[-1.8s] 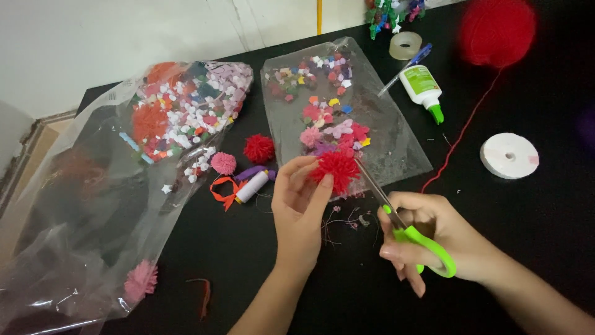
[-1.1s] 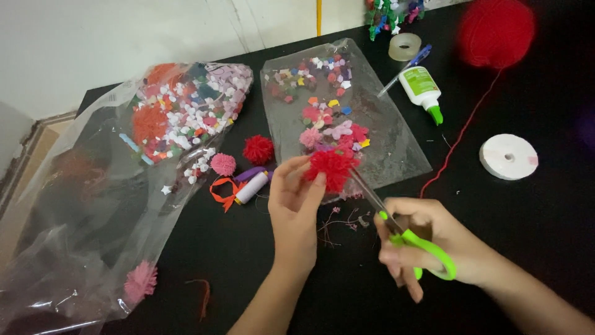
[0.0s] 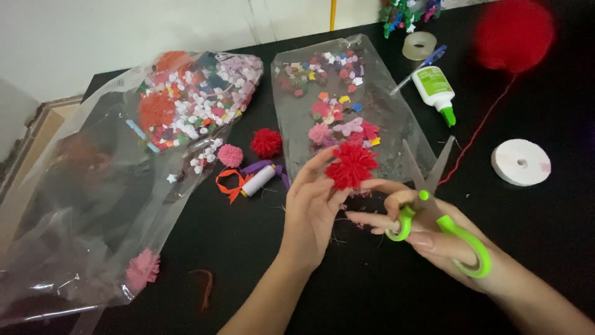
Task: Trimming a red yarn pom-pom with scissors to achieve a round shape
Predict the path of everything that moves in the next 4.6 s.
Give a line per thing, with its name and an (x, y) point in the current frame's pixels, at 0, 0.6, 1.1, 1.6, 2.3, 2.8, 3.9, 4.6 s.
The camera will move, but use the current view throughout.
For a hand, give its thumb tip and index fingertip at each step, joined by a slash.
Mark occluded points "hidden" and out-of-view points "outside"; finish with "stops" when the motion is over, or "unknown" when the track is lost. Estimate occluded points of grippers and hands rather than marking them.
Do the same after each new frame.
red yarn pom-pom: (351, 166) (347, 167) (351, 174) (351, 175) (353, 177) (357, 182) (354, 180) (359, 183)
green-handled scissors: (430, 208) (404, 220) (401, 227) (401, 229) (407, 225) stops
left hand: (331, 183)/(335, 150) (341, 177)/(331, 148) (346, 181)/(335, 157) (345, 182)/(335, 159) (347, 181)/(340, 160) (354, 187)/(349, 163) (351, 186)/(346, 161) (355, 189)/(352, 165)
right hand: (418, 239)/(398, 224) (430, 231)/(386, 256) (423, 257)/(402, 264) (410, 265)/(407, 268) (434, 244)/(405, 259) (427, 246)/(410, 257) (438, 251)/(409, 266) (424, 265)/(413, 261)

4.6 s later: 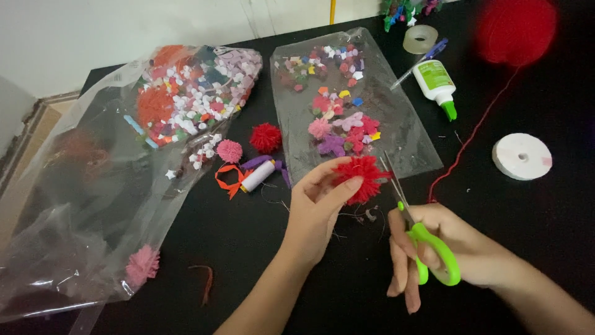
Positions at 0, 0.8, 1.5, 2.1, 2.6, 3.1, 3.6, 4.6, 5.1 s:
right hand: (426, 259)/(414, 255) (431, 250)/(415, 255) (403, 253)/(409, 258) (424, 263)/(414, 253) (438, 258)/(418, 259) (418, 271)/(411, 261) (409, 277)/(416, 263) (430, 258)/(415, 258) (409, 272)/(411, 266)

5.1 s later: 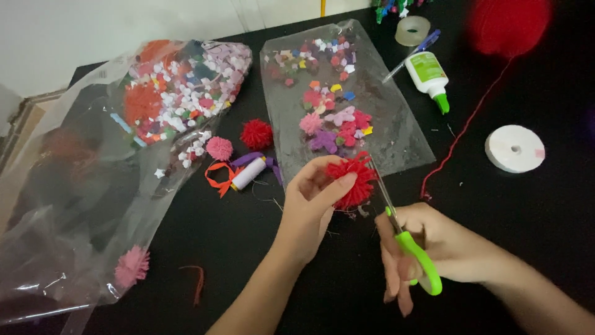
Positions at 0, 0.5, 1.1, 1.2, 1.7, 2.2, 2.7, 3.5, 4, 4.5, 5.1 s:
red yarn pom-pom: (351, 181) (350, 177) (350, 183) (351, 184) (326, 177) (308, 177) (329, 168) (322, 168) stops
green-handled scissors: (397, 228) (403, 224) (401, 231) (401, 233) (418, 205) (383, 191) (426, 187) (385, 213) (387, 212) (385, 210) (392, 211)
left hand: (350, 180)/(344, 165) (346, 176)/(342, 159) (348, 177)/(345, 164) (349, 179)/(345, 163) (324, 171)/(319, 161) (307, 178)/(306, 167) (332, 171)/(323, 155) (329, 169)/(324, 151) (338, 175)/(333, 157) (337, 173)/(333, 157) (332, 170)/(330, 153)
right hand: (397, 269)/(400, 263) (425, 249)/(404, 258) (405, 268)/(405, 261) (401, 276)/(409, 266) (397, 243)/(400, 221) (364, 222)/(380, 152) (388, 216)/(414, 155) (376, 221)/(379, 237) (371, 220)/(383, 233) (364, 218)/(376, 227) (378, 213)/(384, 235)

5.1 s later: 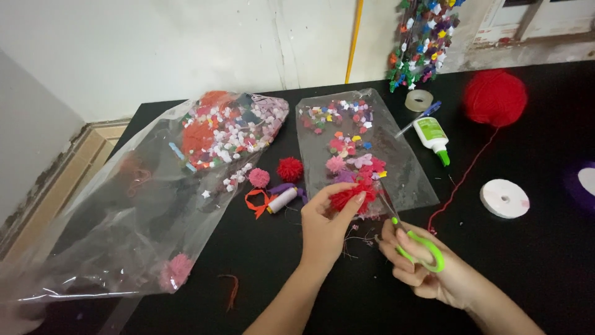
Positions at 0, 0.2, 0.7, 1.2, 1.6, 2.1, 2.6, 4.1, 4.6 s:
red yarn pom-pom: (354, 197) (354, 198) (355, 197) (354, 197) (354, 198) (356, 196) (357, 185) (360, 193) (363, 195)
green-handled scissors: (403, 229) (398, 231) (396, 233) (399, 232) (397, 233) (404, 228) (433, 208) (404, 235) (409, 235)
left hand: (361, 196)/(358, 186) (361, 197)/(359, 186) (362, 197)/(359, 186) (360, 196)/(357, 185) (360, 196)/(357, 185) (360, 196)/(357, 185) (362, 190)/(353, 169) (359, 193)/(355, 171) (362, 193)/(360, 174)
right hand: (393, 229)/(397, 248) (387, 232)/(392, 247) (377, 240)/(385, 246) (385, 233)/(388, 248) (380, 237)/(387, 247) (387, 231)/(386, 233) (410, 218)/(407, 208) (387, 246)/(399, 260) (402, 244)/(402, 260)

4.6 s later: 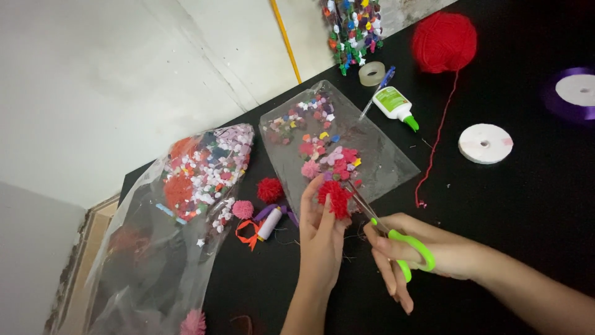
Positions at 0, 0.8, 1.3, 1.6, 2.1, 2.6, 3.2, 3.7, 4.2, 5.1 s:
red yarn pom-pom: (334, 198) (335, 198) (335, 198) (335, 198) (331, 195) (328, 196) (323, 188) (321, 191) stops
green-handled scissors: (382, 229) (384, 227) (382, 228) (385, 226) (396, 204) (388, 199) (380, 208) (372, 204) (376, 212) (372, 221)
left hand: (330, 199)/(326, 178) (331, 197)/(329, 177) (330, 199)/(326, 179) (331, 200)/(325, 180) (327, 198)/(323, 178) (340, 203)/(334, 183) (324, 195)/(324, 198) (317, 196)/(322, 186) (314, 195)/(325, 198) (313, 197)/(328, 201)
right hand: (373, 243)/(386, 256) (375, 241)/(388, 255) (364, 251)/(383, 259) (374, 238)/(383, 256) (372, 229)/(383, 219) (369, 231)/(351, 193) (371, 236)/(363, 168) (372, 234)/(357, 187) (378, 224)/(349, 206) (372, 245)/(345, 213)

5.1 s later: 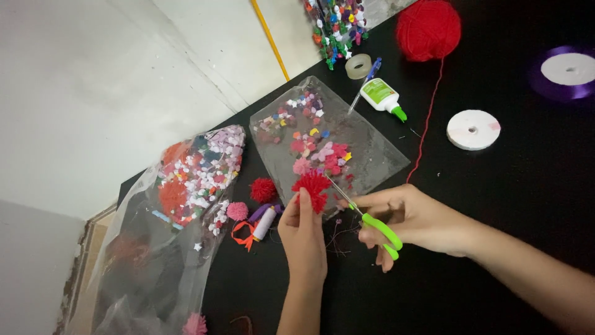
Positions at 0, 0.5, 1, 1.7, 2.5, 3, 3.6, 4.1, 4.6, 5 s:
red yarn pom-pom: (312, 190) (317, 190) (321, 192) (319, 193) (334, 201) (333, 201) (333, 201) (335, 201) (333, 200) (318, 192)
green-handled scissors: (362, 214) (364, 210) (364, 210) (378, 207) (380, 220) (379, 222) (380, 220) (379, 224) (378, 223) (383, 214)
left hand: (303, 194)/(318, 197) (306, 194)/(320, 191) (311, 194)/(324, 187) (308, 194)/(321, 185) (323, 195)/(331, 197) (322, 195)/(330, 198) (323, 195)/(331, 200) (324, 196)/(331, 202) (321, 195)/(329, 200) (313, 192)/(322, 185)
right hand: (362, 239)/(335, 208) (363, 223)/(345, 221) (363, 226)/(336, 211) (365, 216)/(370, 223) (357, 249)/(383, 241) (358, 252)/(378, 241) (360, 242)/(380, 240) (360, 249)/(380, 240) (360, 253)/(380, 236) (368, 241)/(363, 236)

